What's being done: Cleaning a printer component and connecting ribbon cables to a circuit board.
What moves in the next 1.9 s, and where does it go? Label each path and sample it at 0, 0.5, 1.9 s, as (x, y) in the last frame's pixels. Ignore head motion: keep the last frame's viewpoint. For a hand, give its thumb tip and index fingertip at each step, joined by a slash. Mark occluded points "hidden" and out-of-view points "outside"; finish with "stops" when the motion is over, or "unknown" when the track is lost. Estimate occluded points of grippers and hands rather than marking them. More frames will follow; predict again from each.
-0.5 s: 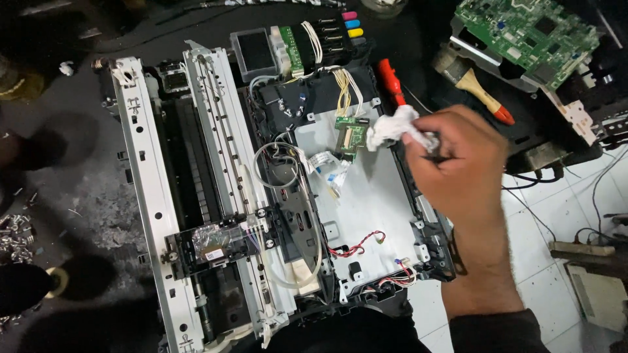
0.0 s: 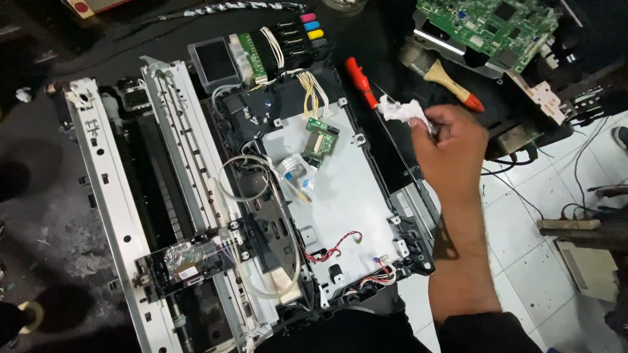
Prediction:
crumpled white tissue: (402, 112) (392, 128) (392, 128)
right hand: (415, 124)/(428, 114) (453, 138)/(451, 124) (368, 210)/(348, 205)

